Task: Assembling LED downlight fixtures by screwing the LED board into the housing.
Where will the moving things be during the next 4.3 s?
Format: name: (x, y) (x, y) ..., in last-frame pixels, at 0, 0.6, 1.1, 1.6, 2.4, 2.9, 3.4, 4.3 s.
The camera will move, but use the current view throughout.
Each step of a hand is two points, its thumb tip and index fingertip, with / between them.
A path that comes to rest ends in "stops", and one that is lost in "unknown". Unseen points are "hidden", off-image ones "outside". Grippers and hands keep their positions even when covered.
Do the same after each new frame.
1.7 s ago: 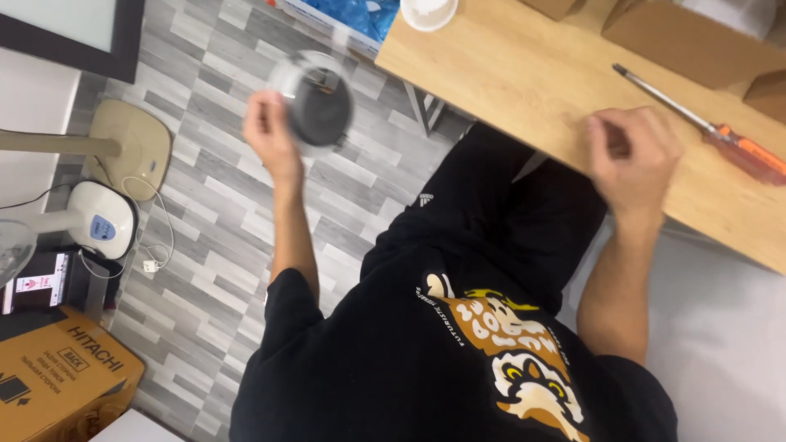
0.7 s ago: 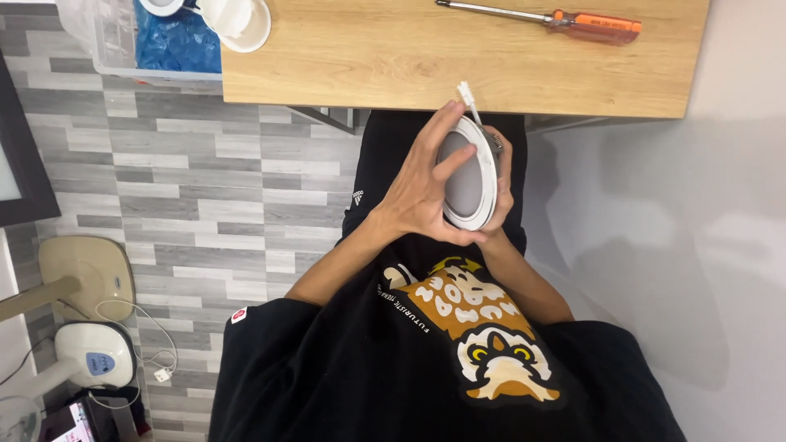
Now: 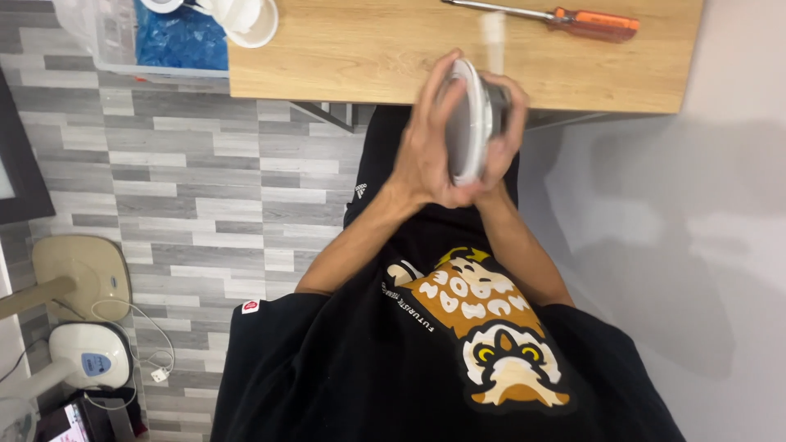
grey downlight housing with LED board: (491, 117) (446, 68) (489, 83) (498, 105) (496, 118) (500, 83) (490, 73) (492, 76)
white downlight trim ring: (465, 123) (402, 83) (360, 58) (351, 59) (358, 61) stops
frosted round diffuser disc: (458, 125) (408, 82) (363, 54) (350, 56) (359, 61) stops
orange-handled screwdriver: (555, 17) (555, 17) (555, 17) (555, 17) (555, 17) hidden hidden (647, 51)
left hand: (477, 182)/(464, 81) (362, 99)/(400, 68) (292, 62)/(333, 29) (345, 97)/(285, 59) (516, 183)/(474, 71) (519, 123)/(481, 41) (513, 109)/(468, 33) (515, 106)/(469, 38)
right hand: (495, 140)/(488, 84) (443, 81)/(449, 29) (522, 76)/(497, 34) (552, 89)/(492, 53) (549, 83)/(488, 72) (575, 49)/(603, 38) unknown

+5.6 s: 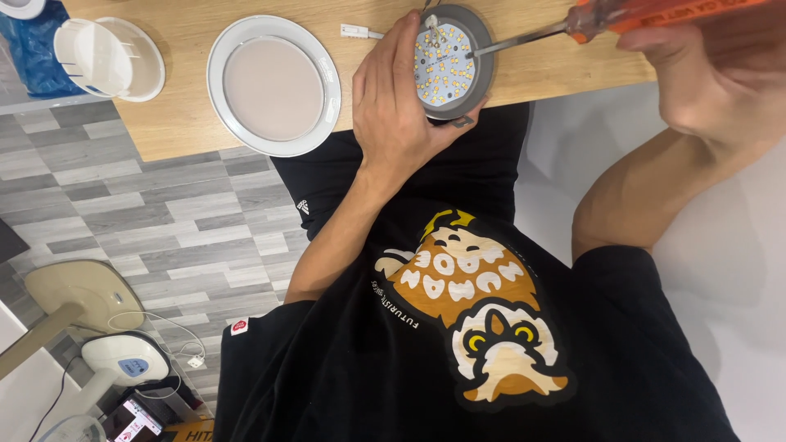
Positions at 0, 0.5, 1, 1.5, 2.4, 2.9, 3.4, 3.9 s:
orange-handled screwdriver: (596, 21) (595, 22) (616, 22) (593, 62) (559, 94) (542, 127) (580, 35) (560, 42)
right hand: (644, 4)/(615, 40) outside/(614, 31) (608, 5)/(618, 26) (591, 48)/(707, 7) (543, 92)/(543, 84) (614, 111)/(507, 106) (587, 16)/outside (555, 21)/(763, 21)

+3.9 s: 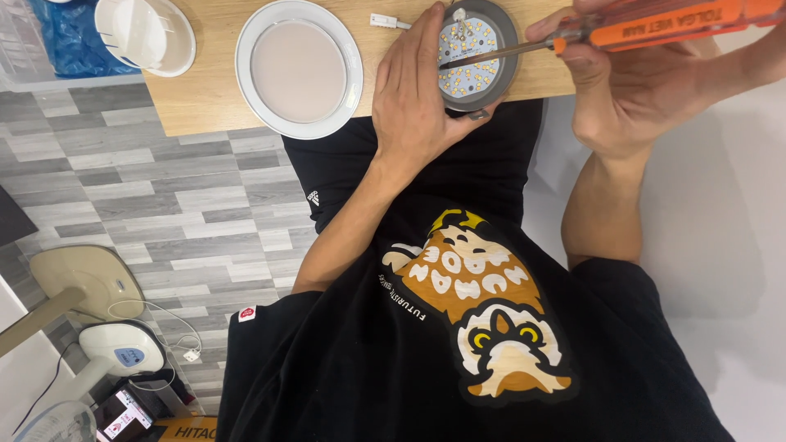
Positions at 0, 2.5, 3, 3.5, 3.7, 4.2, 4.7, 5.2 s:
grey downlight housing with LED board: (473, 55) (471, 57) (471, 55) (471, 57) (474, 65) (483, 117) (493, 117) (489, 124)
orange-handled screwdriver: (583, 38) hidden (557, 2) (687, 4) (637, 50) (542, 56) (584, 50) (581, 72)
left hand: (503, 92)/(435, 15) (501, 92)/(438, 12) (502, 92)/(439, 10) (502, 93)/(439, 12) (498, 113)/(446, 19) (498, 181)/(461, 61) (455, 179)/(451, 105) (459, 171)/(451, 101)

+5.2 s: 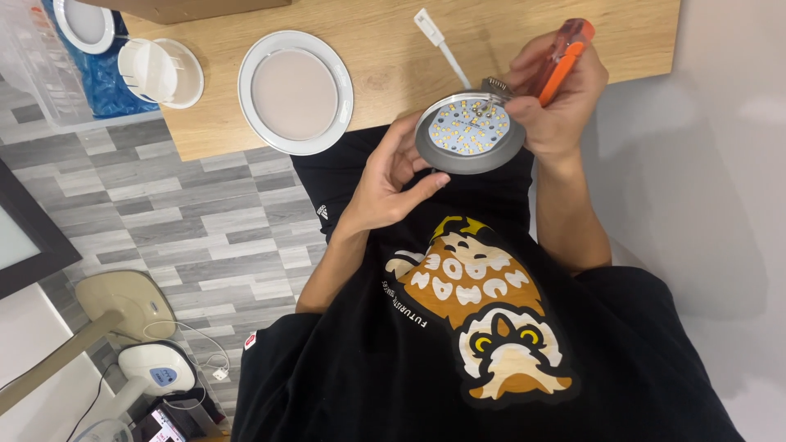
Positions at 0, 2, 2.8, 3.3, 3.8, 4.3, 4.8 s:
white downlight trim ring: (295, 93) (295, 93) (295, 93) (291, 89) (377, 108) (445, 128) (476, 114)
frosted round diffuser disc: (295, 95) (295, 95) (295, 95) (292, 91) (371, 112) (425, 128) hidden
orange-handled screwdriver: (555, 76) (563, 19) (562, 6) stops
right hand: (514, 111)/(520, 62) (477, 4)/outside (474, 7)/outside (481, 11)/outside (435, 104)/(416, 85) (478, 113)/(428, 124) (517, 110)/(456, 111)

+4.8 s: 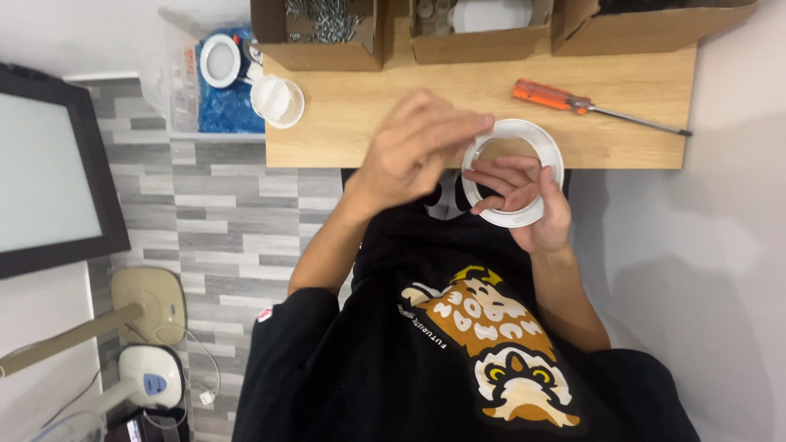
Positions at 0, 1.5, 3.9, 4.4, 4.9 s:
white downlight trim ring: (512, 173) (480, 156) hidden hidden hidden
left hand: (468, 137)/(486, 116) (442, 156)/(444, 139) unknown
right hand: (546, 168)/(497, 162) (507, 164)/(508, 146) (366, 154)/(365, 137) (357, 156)/(368, 140) (350, 158)/(358, 140)

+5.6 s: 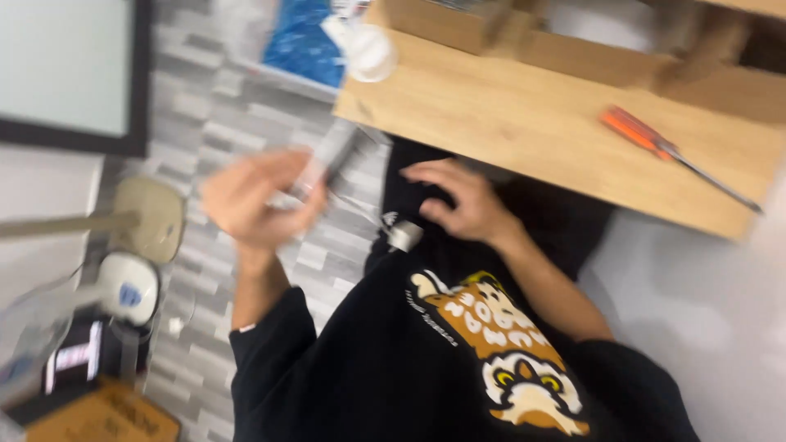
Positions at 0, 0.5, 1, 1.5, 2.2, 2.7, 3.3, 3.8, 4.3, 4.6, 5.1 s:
orange-handled screwdriver: (669, 150) (669, 150) (669, 150) (669, 150) (669, 150) (669, 150) (669, 150) (669, 150) (669, 150) (669, 156) (757, 217)
second grey downlight housing with LED board: (341, 157) (552, 212) (580, 201) (581, 167) (556, 133) (569, 134) (581, 149) (567, 161) (570, 154) (568, 150) (563, 148)
white trim ring with frosted diffuser: (324, 155) (517, 209) (545, 194) (548, 169) (538, 127) (494, 116) (460, 102) stops
left hand: (321, 172)/(300, 177) (525, 272)/(535, 227) (541, 268)/(581, 173) (559, 243)/(572, 141) (539, 174)/(541, 103) (448, 105)/(499, 92) (406, 102)/(404, 77) (542, 225)/(538, 121) (564, 203)/(548, 118) (568, 195)/(549, 113) (564, 188)/(548, 115)
right hand: (423, 202)/(416, 181) (502, 220)/(493, 169) (575, 190)/(559, 141) (588, 173)/(567, 131) (552, 152)/(563, 100) (588, 138)/(583, 97) (639, 138)/(587, 109) (633, 138)/(588, 125) (645, 145)/(648, 135) (638, 136)/(655, 125) outside

